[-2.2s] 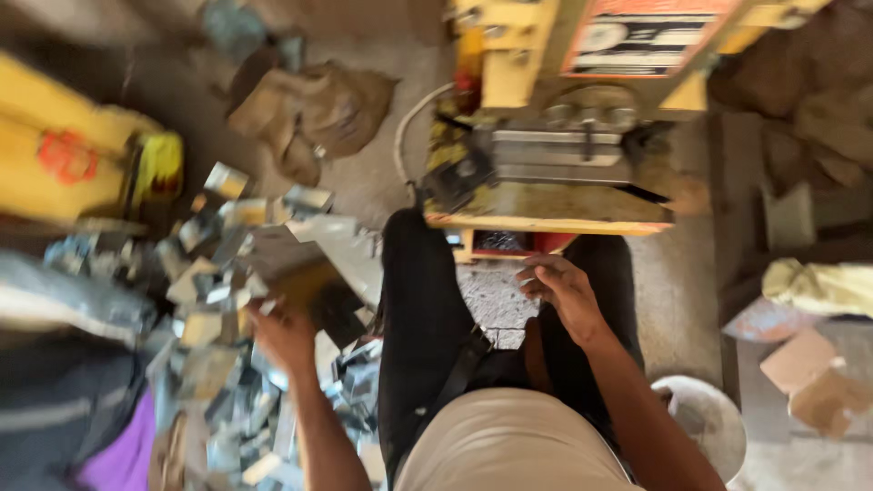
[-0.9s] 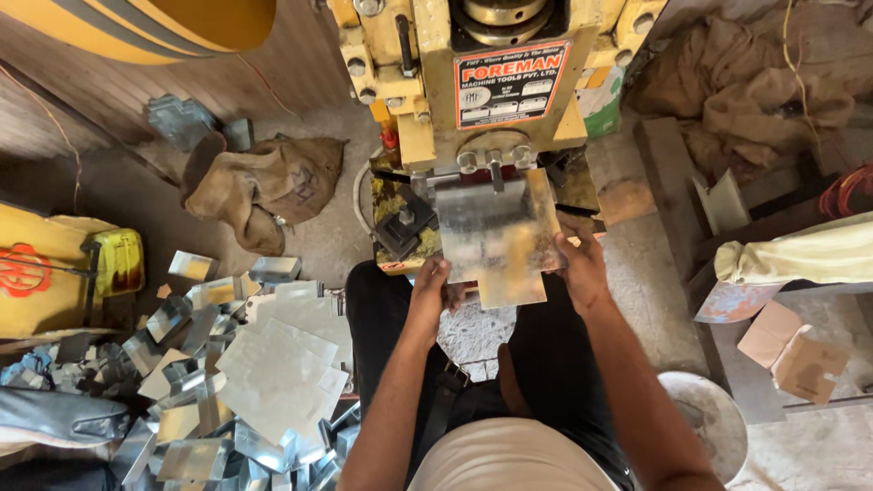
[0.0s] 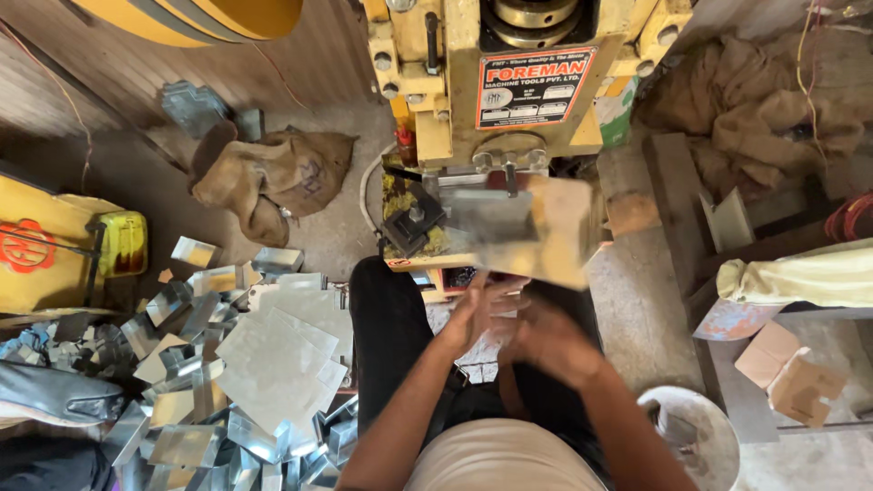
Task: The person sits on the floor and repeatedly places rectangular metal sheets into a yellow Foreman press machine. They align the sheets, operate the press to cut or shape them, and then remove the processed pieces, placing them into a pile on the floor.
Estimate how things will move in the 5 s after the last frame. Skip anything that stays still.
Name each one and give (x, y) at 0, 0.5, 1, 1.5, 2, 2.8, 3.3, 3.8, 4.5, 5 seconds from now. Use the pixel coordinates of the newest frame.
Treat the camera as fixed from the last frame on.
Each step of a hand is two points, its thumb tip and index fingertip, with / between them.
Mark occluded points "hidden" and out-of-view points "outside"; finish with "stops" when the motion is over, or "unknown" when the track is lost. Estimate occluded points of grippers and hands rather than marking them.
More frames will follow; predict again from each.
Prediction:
notched metal sheet: (524, 232) (503, 228) (503, 230) (509, 220) (507, 227) (499, 216) (498, 210) (515, 246) (499, 201) (506, 200)
left hand: (476, 285)/(487, 256) (452, 267)/(460, 268) (445, 266)/(459, 270) (430, 260)/(468, 268) (466, 268)/(458, 258) (489, 315)/(498, 317) (500, 224)/(505, 246) (410, 240)/(462, 237) (460, 239)/(442, 215) (469, 230)/(436, 202)
right hand: (517, 330)/(499, 324) (565, 266)/(572, 241) (575, 249)/(561, 239) (585, 211)/(553, 215) (523, 276)/(519, 262) (511, 257)/(508, 258) (562, 248)/(527, 253) (571, 232)/(563, 209) (536, 230)/(556, 199) (532, 220)/(551, 192)

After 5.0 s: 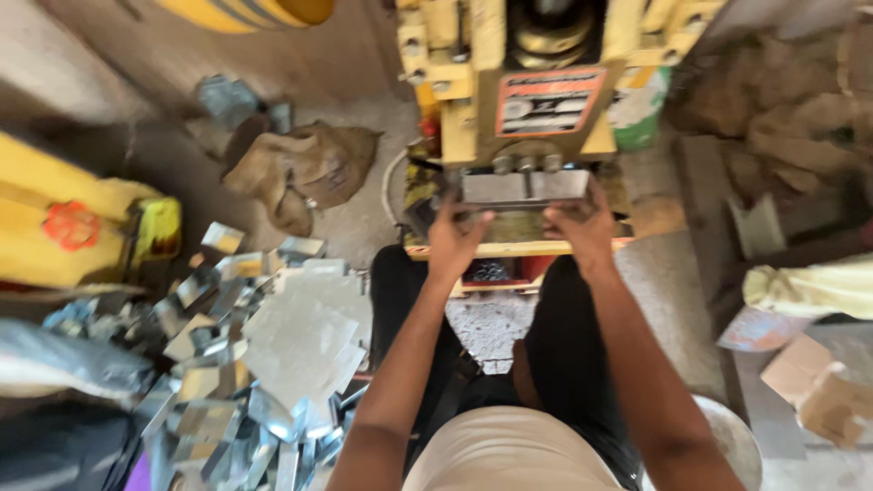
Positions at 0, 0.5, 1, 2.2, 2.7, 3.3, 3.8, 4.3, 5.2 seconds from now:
notched metal sheet: (525, 190) (526, 237) (247, 431) (488, 255) (512, 226) (522, 224) (541, 214) (527, 241) (517, 215)
notched metal sheet: (303, 348) (303, 348) (303, 348) (489, 255) (512, 227) (522, 224) (541, 214) (527, 241) (517, 215)
left hand: (487, 217)/(456, 188) (473, 294)/(466, 280) (302, 361)/(272, 376) (438, 247)/(448, 246) (467, 257)/(463, 248) (444, 242)/(462, 243) (451, 252)/(484, 239) (481, 249)/(484, 247) (453, 240)/(467, 250)
right hand: (551, 212)/(571, 184) (588, 229)/(589, 218) (342, 378)/(323, 373) (545, 290)/(536, 270) (570, 259)/(572, 233) (608, 236)/(574, 231) (586, 224)/(580, 211) (608, 255)/(611, 238) (584, 225)/(572, 222)

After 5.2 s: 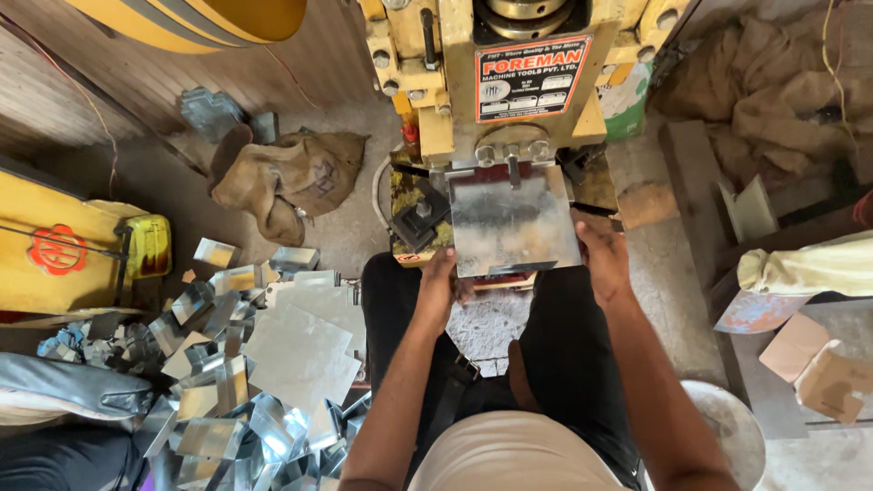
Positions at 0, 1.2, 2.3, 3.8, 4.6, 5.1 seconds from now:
notched metal sheet: (513, 221) (514, 210) (549, 264) (525, 182) (264, 447) hidden
notched metal sheet: (513, 221) (514, 210) (549, 264) (525, 182) (264, 447) hidden
notched metal sheet: (299, 363) (299, 363) (299, 363) (299, 363) (299, 363) (271, 295)
left hand: (449, 250)/(465, 259) (477, 243)/(476, 230) (503, 267)/(515, 276) (495, 240)/(459, 198) (298, 393)/(291, 408) (273, 327)/(281, 340)
right hand: (581, 227)/(569, 224) (536, 252)/(534, 247) (596, 232)/(566, 226) (587, 207)/(585, 188) (343, 415)/(321, 385) (473, 290)/(460, 283)

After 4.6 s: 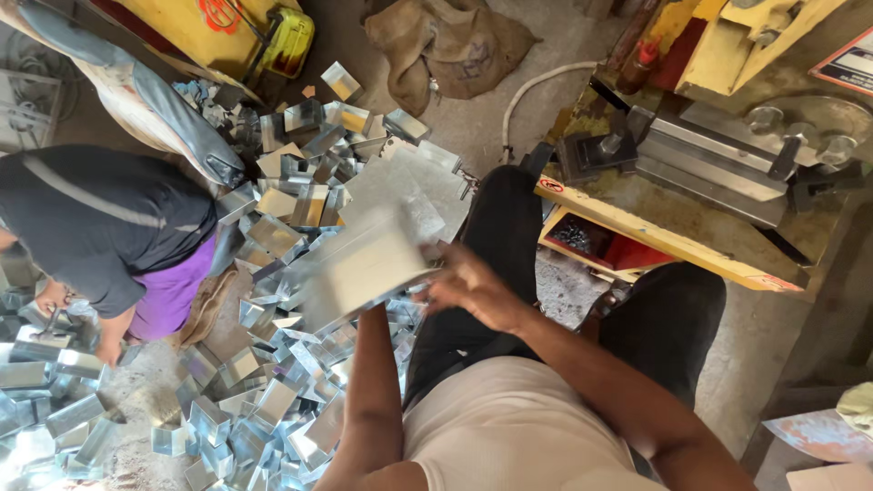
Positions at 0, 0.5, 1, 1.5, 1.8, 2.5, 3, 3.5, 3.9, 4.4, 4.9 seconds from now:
notched metal sheet: (405, 202) (426, 140) (655, 230) (677, 222) (680, 217) (741, 227) (683, 201) (693, 207) (696, 205) (728, 213) (694, 196)
left hand: (368, 243)/(353, 251) (408, 171)/(405, 188) (609, 195)/(613, 197) (610, 212)/(615, 210) (603, 193)/(617, 204) (620, 210)/(645, 219) (615, 201)/(618, 204) (611, 219)/(620, 216) (590, 190)/(612, 201) (635, 196)/(638, 198) (632, 209)/(632, 202)
right hand: (439, 286)/(427, 248) (620, 250)/(603, 236) (695, 295)/(694, 273) (730, 279)/(741, 256) (768, 272)/(747, 248) (767, 279)/(773, 252) (747, 282)/(772, 266) (752, 277)/(752, 258) (794, 284)/(745, 260) (774, 249)/(768, 232) (696, 250)/(676, 249)

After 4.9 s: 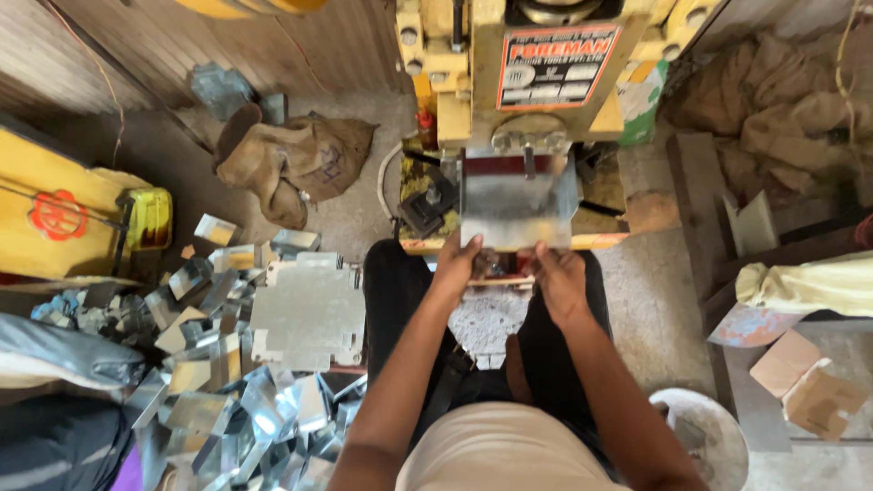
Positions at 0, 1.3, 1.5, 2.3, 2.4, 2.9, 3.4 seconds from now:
notched metal sheet: (517, 202) (555, 260) (523, 257) (506, 189) (509, 184) (510, 185) (514, 235)
left hand: (479, 236)/(480, 228) (511, 263)/(518, 283) (474, 221)/(498, 250) (465, 225)/(450, 193) (468, 223)/(450, 191) (475, 222)/(436, 195) (479, 289)/(454, 247)
right hand: (541, 243)/(530, 249) (637, 236)/(603, 232) (580, 233)/(564, 202) (540, 221)/(566, 190) (544, 219)/(568, 191) (543, 215)/(582, 183) (578, 235)/(568, 221)

